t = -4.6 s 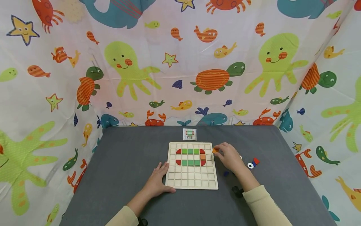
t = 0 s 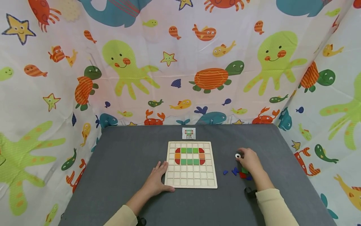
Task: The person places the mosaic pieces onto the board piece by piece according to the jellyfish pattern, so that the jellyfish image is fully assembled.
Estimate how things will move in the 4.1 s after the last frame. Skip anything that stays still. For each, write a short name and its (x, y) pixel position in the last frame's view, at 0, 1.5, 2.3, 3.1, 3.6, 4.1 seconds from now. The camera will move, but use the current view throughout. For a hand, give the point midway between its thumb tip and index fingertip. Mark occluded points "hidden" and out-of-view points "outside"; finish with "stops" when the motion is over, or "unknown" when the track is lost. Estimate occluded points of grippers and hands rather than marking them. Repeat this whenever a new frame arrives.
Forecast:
white round eye piece: (238, 156) (215, 151) (202, 151) (196, 155) stops
right hand: (237, 155) (215, 150) (202, 151) (196, 154) stops

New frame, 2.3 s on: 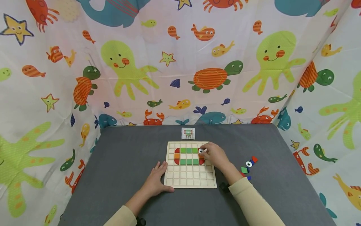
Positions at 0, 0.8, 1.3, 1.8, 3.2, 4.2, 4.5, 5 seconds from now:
white round eye piece: (201, 151) (196, 155) stops
right hand: (201, 151) (195, 155) (195, 155) (196, 154) (241, 162) (249, 163) (249, 164) (246, 163)

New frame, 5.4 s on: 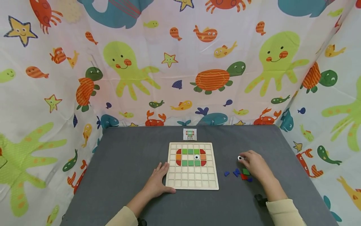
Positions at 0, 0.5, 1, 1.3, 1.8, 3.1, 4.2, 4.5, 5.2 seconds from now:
white round eye piece: (240, 158) (221, 154) (210, 152) (206, 152) (198, 153) (185, 157) stops
right hand: (239, 158) (221, 154) (209, 153) (205, 153) (198, 153) (185, 156) (187, 156) (190, 155) (206, 158)

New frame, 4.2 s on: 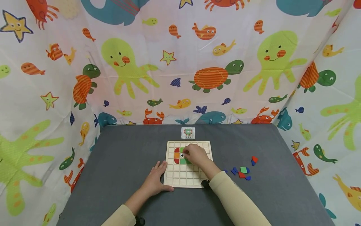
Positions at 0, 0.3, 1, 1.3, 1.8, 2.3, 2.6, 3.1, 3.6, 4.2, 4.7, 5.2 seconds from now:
green square tile: (244, 169) (244, 169) (244, 169) (244, 169) (243, 169) (243, 169) (242, 168) (237, 162) (219, 160) (207, 161) (197, 163) (190, 166)
right hand: (185, 154) (188, 154) (204, 156) (216, 158) (236, 162) (243, 168) (241, 167) (236, 162) (219, 160) (207, 161) (198, 163) (190, 166)

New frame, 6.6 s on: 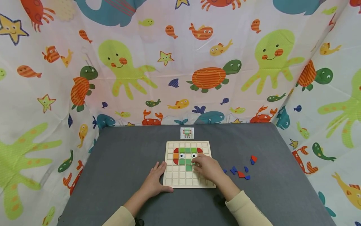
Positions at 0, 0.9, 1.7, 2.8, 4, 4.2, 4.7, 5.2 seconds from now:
red quarter-circle tile: (241, 175) hidden (240, 174) (232, 162) (199, 164) (197, 165) (195, 167) (195, 168)
right hand: (194, 165) (231, 167) (239, 174) (231, 163) (199, 165) (197, 166) (195, 168) (195, 169)

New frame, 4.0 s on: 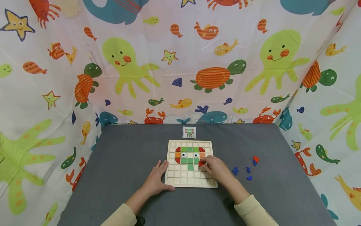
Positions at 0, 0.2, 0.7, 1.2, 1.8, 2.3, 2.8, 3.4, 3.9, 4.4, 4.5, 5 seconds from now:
red quarter-circle tile: (256, 159) (256, 159) (256, 159) (256, 159) (256, 159) (256, 159) (256, 159) (257, 160) (256, 160) (248, 156) (244, 156) (228, 156)
right hand: (202, 164) (199, 166) (197, 168) (197, 168) (214, 163) (232, 160) (247, 159) (256, 158) (254, 159) (247, 156) (245, 156) (228, 156)

